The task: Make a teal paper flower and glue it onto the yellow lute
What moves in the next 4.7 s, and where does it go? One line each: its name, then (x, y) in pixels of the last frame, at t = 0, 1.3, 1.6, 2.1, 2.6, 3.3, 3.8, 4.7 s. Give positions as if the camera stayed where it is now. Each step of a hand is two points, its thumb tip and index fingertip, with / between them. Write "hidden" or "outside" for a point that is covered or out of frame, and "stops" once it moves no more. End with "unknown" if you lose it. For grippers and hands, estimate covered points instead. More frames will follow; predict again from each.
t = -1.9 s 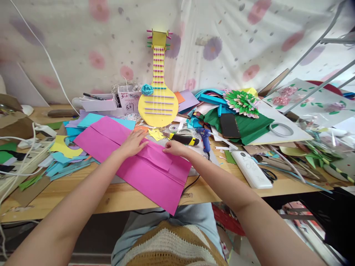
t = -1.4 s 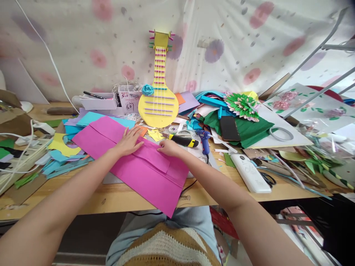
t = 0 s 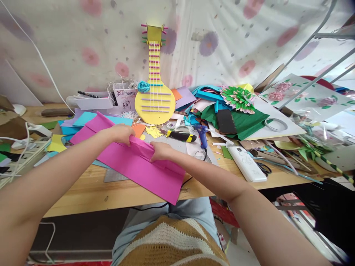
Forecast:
large magenta paper sheet: (130, 157) (137, 146) (135, 142) (134, 152) (137, 154) (132, 162) stops
left hand: (130, 146)/(129, 141) (137, 153)/(137, 145) (130, 152)/(130, 153) (132, 177)/(131, 171) (122, 131)/(126, 123) (111, 148)/(115, 150) (125, 143)/(127, 138) (133, 155)/(135, 140)
right hand: (150, 162)/(150, 149) (165, 134)/(164, 133) (165, 127)/(163, 125) (165, 124)/(162, 123) (165, 126)/(163, 125) (164, 156)/(161, 154) (155, 152)/(158, 142) (172, 168)/(165, 158)

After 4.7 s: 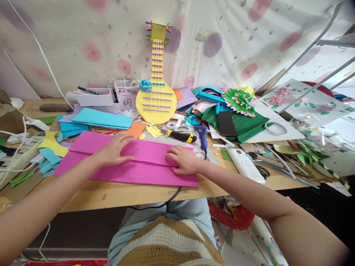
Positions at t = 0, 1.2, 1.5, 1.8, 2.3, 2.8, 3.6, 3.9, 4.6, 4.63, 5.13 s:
small light blue paper piece: hidden hidden hidden hidden hidden hidden hidden (140, 141) (136, 139) (136, 139) (139, 130)
orange paper piece: (134, 130) (134, 130) (134, 130) (134, 130) (137, 128) (121, 128) (123, 132) (123, 132) hidden hidden hidden
left hand: (133, 154)/(135, 139) (111, 153)/(125, 139) (111, 153)/(123, 139) (108, 151)/(120, 137) (142, 135)/(145, 134) (135, 132)/(134, 125) (122, 137)/(128, 137) (118, 139)/(123, 138) (134, 138)/(133, 135) stops
right hand: (172, 168)/(165, 158) (166, 164)/(161, 149) (165, 164)/(160, 148) (163, 162)/(158, 147) (171, 135)/(169, 130) (161, 134)/(155, 130) (157, 126)/(154, 122) (148, 141)/(149, 138) (142, 139)/(141, 139) (142, 137)/(141, 137) (151, 127)/(151, 123)

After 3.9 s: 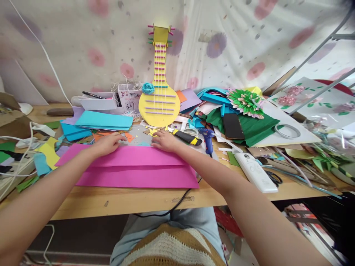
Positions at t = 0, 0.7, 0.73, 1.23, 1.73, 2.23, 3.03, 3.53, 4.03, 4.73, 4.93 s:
large magenta paper sheet: (129, 166) (129, 164) (129, 164) (129, 164) (128, 165) (127, 162) (128, 158) (129, 157) (124, 158) (117, 157) (117, 156)
small light blue paper piece: (143, 145) (139, 143) (139, 143) (141, 133) (142, 133) (131, 124) (127, 125) stops
left hand: (120, 143)/(125, 142) (137, 142)/(135, 138) (138, 142)/(136, 138) (138, 140)/(134, 138) (140, 138)/(136, 135) (130, 129)/(128, 120) (146, 156)/(146, 143) (145, 156)/(146, 142) (179, 177)/(183, 155) (161, 133)/(163, 137) (158, 132)/(161, 135)
right hand: (151, 145)/(152, 142) (145, 143)/(144, 142) (145, 141)/(144, 141) (154, 131)/(153, 126) (156, 152)/(157, 146) (157, 145)/(156, 141) (161, 156)/(157, 145) (168, 149)/(165, 139) (177, 141)/(174, 132) (180, 138)/(179, 134) (178, 160)/(178, 158)

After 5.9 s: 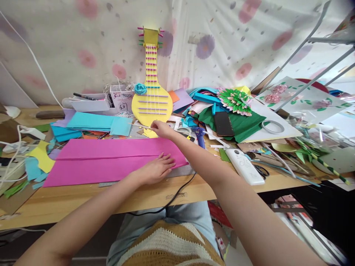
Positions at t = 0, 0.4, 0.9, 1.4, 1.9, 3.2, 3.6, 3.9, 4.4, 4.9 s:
thin wooden skewer: (143, 126) (136, 128) stops
left hand: (173, 171)/(178, 166) (140, 146)/(143, 143) (143, 156)/(144, 144) (132, 150)/(141, 141) (126, 153)/(136, 144) (144, 153)/(142, 141) (142, 152)/(140, 141) (141, 152)/(140, 141) (144, 154)/(140, 141) (144, 154)/(140, 141)
right hand: (154, 129)/(151, 127) (150, 145)/(147, 140) (152, 148)/(150, 141) (161, 148)/(153, 141) (163, 150)/(152, 146) (155, 151)/(150, 144) (141, 148)/(140, 139) (141, 149)/(142, 140) (147, 147)/(155, 136) (160, 144)/(162, 133)

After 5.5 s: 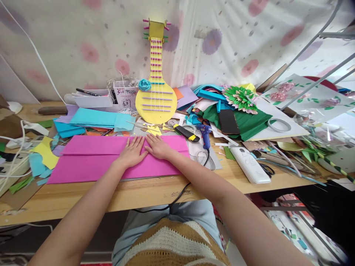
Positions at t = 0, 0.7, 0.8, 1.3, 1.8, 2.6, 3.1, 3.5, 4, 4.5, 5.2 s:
left hand: (147, 150)/(144, 138) (124, 145)/(116, 136) (123, 144)/(115, 136) (115, 143)/(107, 136) (112, 147)/(108, 136) (101, 143)/(90, 136) (97, 141)/(84, 134) (115, 140)/(113, 133) (134, 146)/(131, 136) (138, 151)/(141, 143) (128, 127)/(127, 128)

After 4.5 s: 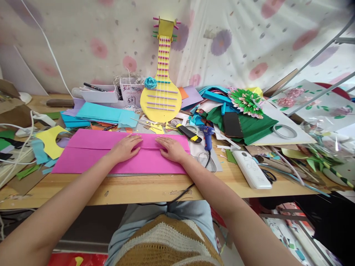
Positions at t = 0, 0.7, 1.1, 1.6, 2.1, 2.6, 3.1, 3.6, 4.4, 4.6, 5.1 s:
large magenta paper sheet: (124, 151) (129, 147) (127, 144) (123, 155) (123, 157) (122, 156) (123, 156) (119, 165) (124, 165) stops
left hand: (139, 148)/(143, 140) (132, 124)/(131, 124) (141, 137)/(144, 133) (139, 157)/(144, 147) (135, 142)/(139, 131) (131, 135)/(138, 129) (137, 147)/(139, 136) (138, 163)/(142, 148) (115, 126)/(122, 124) (111, 130)/(121, 125) (87, 129)/(97, 121)
right hand: (161, 150)/(155, 140) (169, 123)/(169, 124) (159, 142)/(155, 133) (156, 162)/(151, 151) (168, 141)/(162, 132) (161, 142)/(160, 133) (157, 148)/(155, 137) (161, 147)/(157, 136) (163, 124)/(156, 122) (163, 130)/(157, 127) (164, 136)/(156, 132)

